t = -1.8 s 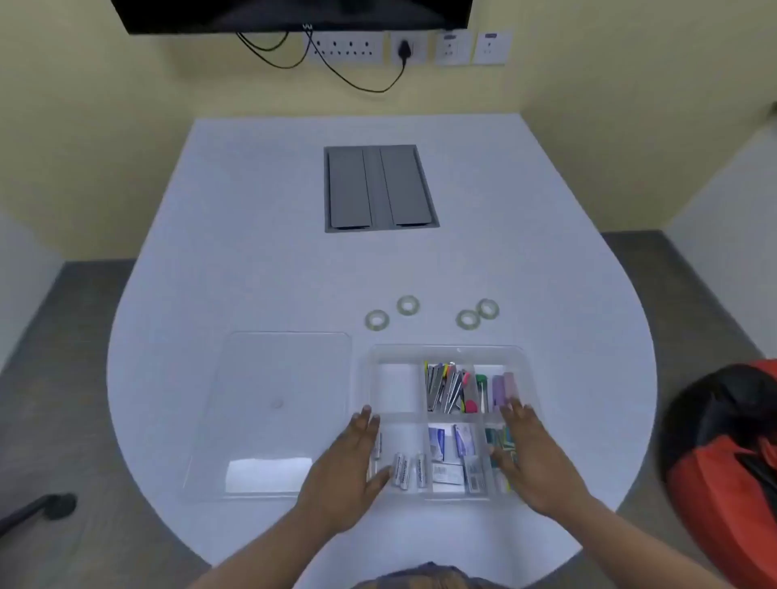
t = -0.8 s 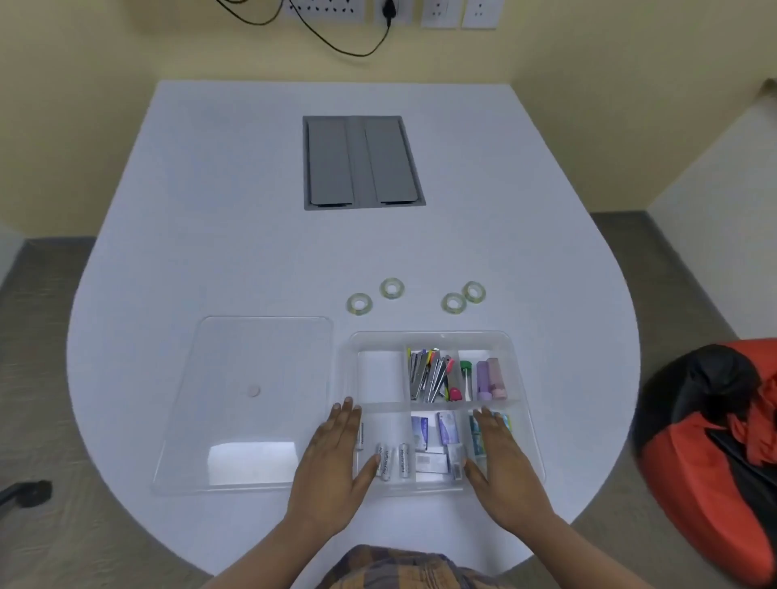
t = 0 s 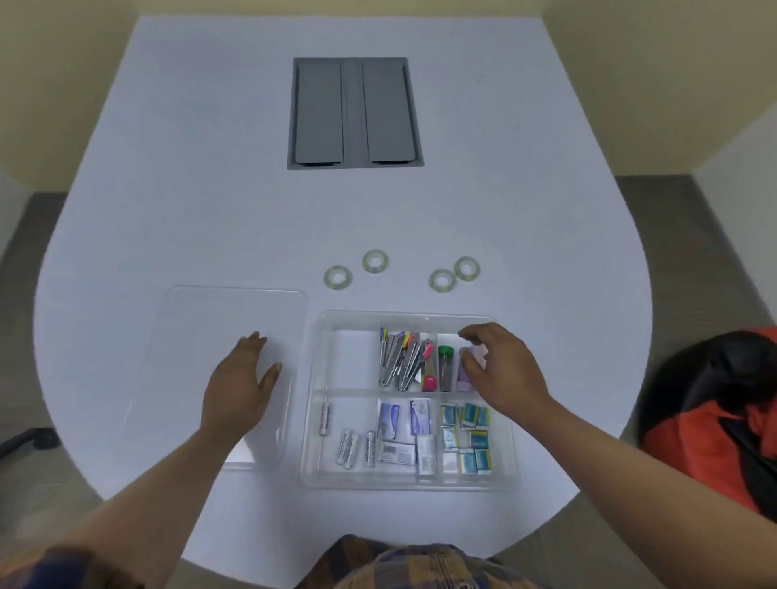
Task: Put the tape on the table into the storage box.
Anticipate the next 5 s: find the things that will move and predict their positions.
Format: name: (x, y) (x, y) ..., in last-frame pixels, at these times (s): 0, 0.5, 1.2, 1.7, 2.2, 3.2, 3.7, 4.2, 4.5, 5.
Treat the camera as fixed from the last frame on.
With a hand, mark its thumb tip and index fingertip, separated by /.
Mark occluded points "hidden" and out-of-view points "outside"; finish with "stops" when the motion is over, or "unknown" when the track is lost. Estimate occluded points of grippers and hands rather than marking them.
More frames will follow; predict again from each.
clear tape roll: (443, 281) (443, 281) (432, 275) (350, 343) (348, 359) stops
clear tape roll: (467, 268) (467, 268) (467, 268) (467, 268) (467, 268) (466, 270) (414, 273) (357, 352) stops
left hand: (275, 362)/(261, 337) (294, 372)/(273, 338) stops
right hand: (465, 354)/(460, 335) (457, 292)/(454, 283) (438, 285)/(435, 277) (356, 353)/(350, 343) (371, 357)/(358, 359) (471, 280)/(468, 278) (416, 289)/(417, 279) (371, 362)/(360, 357) (364, 357)/(359, 347) (410, 333)/(417, 306)

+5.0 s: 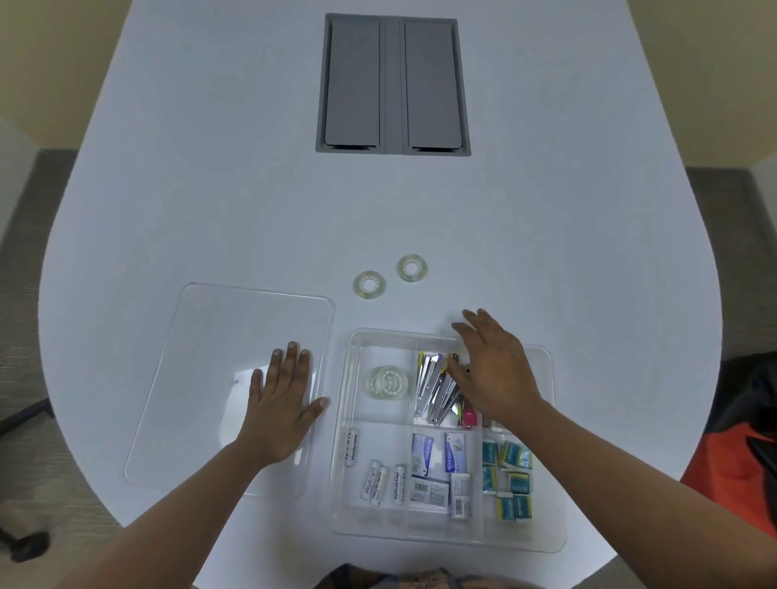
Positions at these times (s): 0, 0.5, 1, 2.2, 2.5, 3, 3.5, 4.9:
clear tape roll: (369, 285) (369, 285) (370, 285) (379, 387) (372, 385) stops
clear tape roll: (412, 268) (412, 268) (412, 268) (412, 268) (412, 268) (413, 268) (410, 269) (372, 328)
left hand: (323, 396)/(301, 349) (347, 314)/(339, 300) (365, 297)/(362, 285) (392, 388)/(381, 377) (389, 345)/(380, 339) (411, 281)/(406, 270) (403, 283)/(408, 270) (379, 351)/(374, 339)
right hand: (450, 360)/(460, 329) (450, 362)/(459, 336) (451, 361)/(459, 335) (452, 389)/(465, 336) (454, 389)/(466, 336) (455, 382)/(461, 333) stops

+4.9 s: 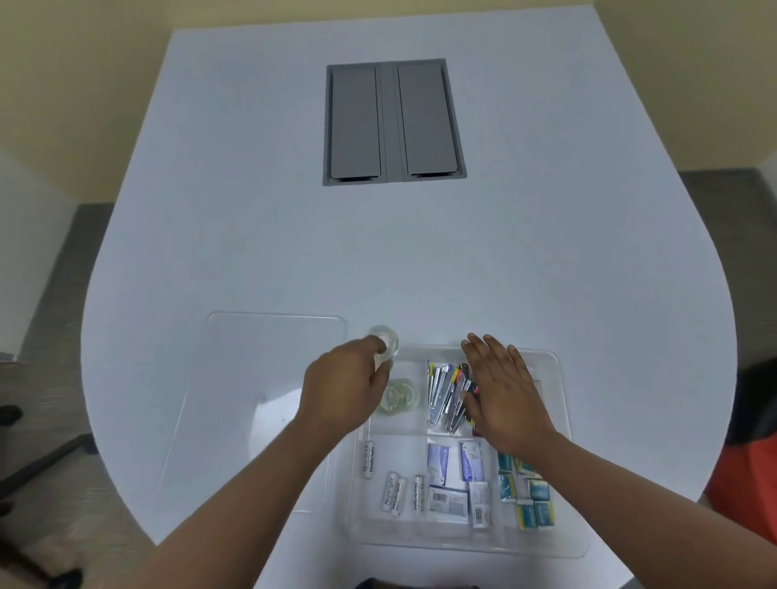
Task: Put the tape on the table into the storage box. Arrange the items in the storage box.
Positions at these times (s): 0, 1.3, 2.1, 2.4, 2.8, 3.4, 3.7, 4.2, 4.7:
clear tape roll: (382, 341) (397, 380) (396, 381) (400, 391) (397, 399) (404, 378) (401, 412) stops
left hand: (388, 360)/(384, 350) (328, 424)/(296, 390) stops
right hand: (468, 389)/(468, 344) (468, 393)/(440, 361) (412, 397)/(403, 378) (409, 399)/(414, 386) (410, 410)/(417, 392) (418, 388)/(415, 381) (426, 407)/(416, 403) (417, 396)/(407, 388) (404, 394)/(402, 385)

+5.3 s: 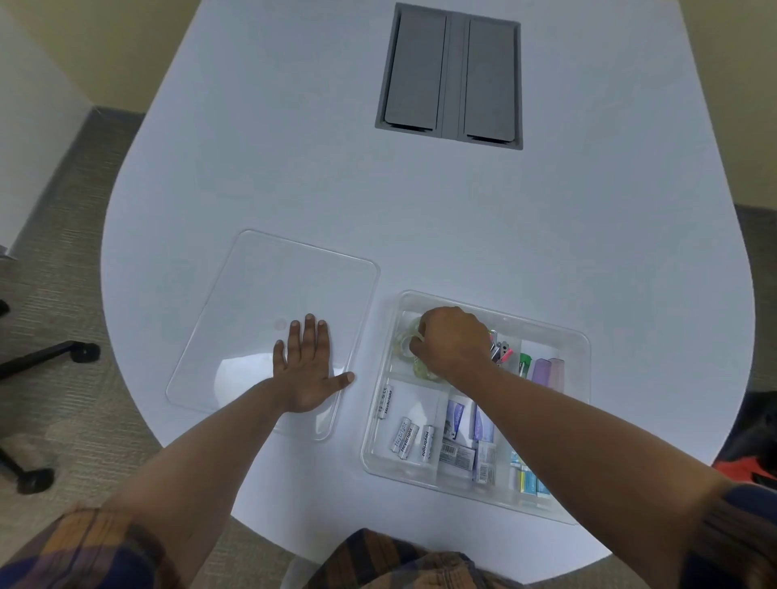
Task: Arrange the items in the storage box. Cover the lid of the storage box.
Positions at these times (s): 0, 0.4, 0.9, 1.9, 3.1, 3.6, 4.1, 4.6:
clear tape roll: (412, 344) (420, 327) stops
clear plastic box lid: (279, 328) (279, 328) (279, 328) (279, 328) (279, 328) (279, 317) (346, 283) (332, 282)
left hand: (353, 372)/(321, 322) (355, 373)/(322, 323) (355, 374)/(322, 322) (355, 373)/(321, 322) (331, 436)/(327, 426) (324, 376)/(315, 380) (267, 348)/(266, 336) (151, 312)/(141, 304)
right hand: (418, 336)/(428, 333) (435, 320)/(448, 327) (424, 336)/(427, 316) (450, 357)/(440, 335) (418, 418)/(433, 360) (403, 405)/(417, 351) (395, 323)/(420, 261) (462, 243)/(456, 228)

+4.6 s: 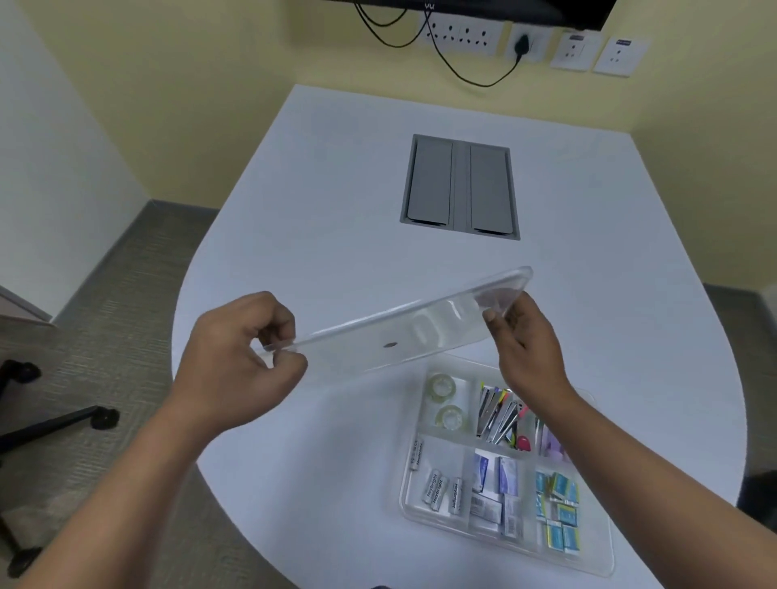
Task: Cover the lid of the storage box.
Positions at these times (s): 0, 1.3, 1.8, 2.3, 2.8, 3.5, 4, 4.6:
clear plastic box lid: (391, 336) (528, 449) (510, 455) (505, 453) (504, 451) (499, 454) (498, 455) (501, 440)
left hand: (287, 348)/(286, 341) (446, 432)/(434, 402) (430, 441)/(413, 413) (426, 394)/(413, 424) (430, 393)/(413, 425) (428, 345)/(422, 372) (437, 366)/(428, 367) (436, 493)/(413, 407)
right hand: (487, 308)/(482, 298) (623, 487)/(643, 448) (597, 491)/(612, 454) (607, 433)/(598, 457) (598, 427)/(595, 461) (588, 383)/(580, 420) (580, 399)/(573, 424) (571, 530)/(577, 471)

